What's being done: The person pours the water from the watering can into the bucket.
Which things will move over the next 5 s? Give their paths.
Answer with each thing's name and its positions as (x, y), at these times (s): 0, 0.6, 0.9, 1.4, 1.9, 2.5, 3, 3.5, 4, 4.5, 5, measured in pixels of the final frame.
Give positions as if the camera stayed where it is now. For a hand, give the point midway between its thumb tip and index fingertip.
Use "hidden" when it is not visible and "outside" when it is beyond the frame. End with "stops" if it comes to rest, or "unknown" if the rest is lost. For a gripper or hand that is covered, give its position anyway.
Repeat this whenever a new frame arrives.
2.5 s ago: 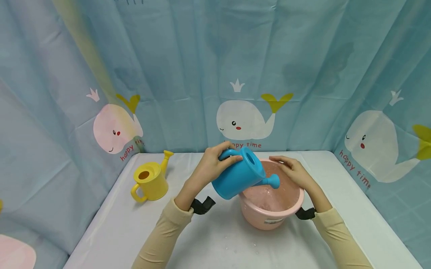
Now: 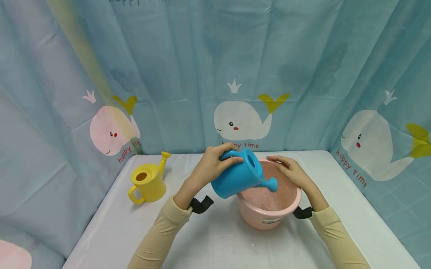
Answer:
blue watering can: (237, 173) (235, 174) (234, 172) (235, 172) (235, 172) (234, 172) (233, 172) (233, 171) (232, 171) (231, 169) (230, 167)

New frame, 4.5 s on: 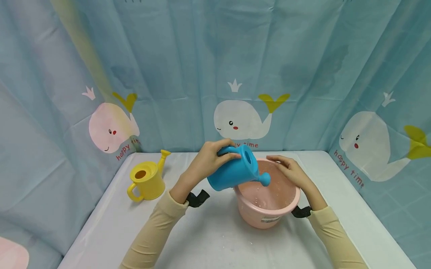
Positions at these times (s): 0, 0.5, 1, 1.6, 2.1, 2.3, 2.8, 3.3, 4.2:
blue watering can: (232, 168) (231, 166) (231, 164) (230, 164) (229, 162) (229, 162) (228, 161) (226, 161) (223, 160)

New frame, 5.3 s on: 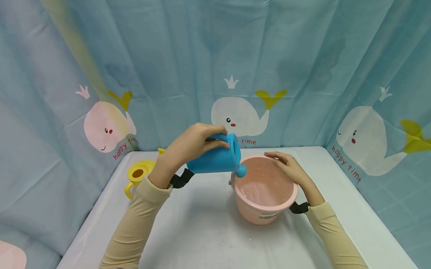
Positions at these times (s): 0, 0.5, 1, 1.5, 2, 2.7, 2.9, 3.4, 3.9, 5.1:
blue watering can: (214, 155) (209, 155) (204, 158) (199, 163) (192, 169) (190, 174) (190, 175) (186, 179) (184, 183) (179, 185)
left hand: (222, 145) (216, 145) (205, 148) (194, 153) (180, 159) (173, 166) (170, 169) (165, 175) (162, 181) (157, 190)

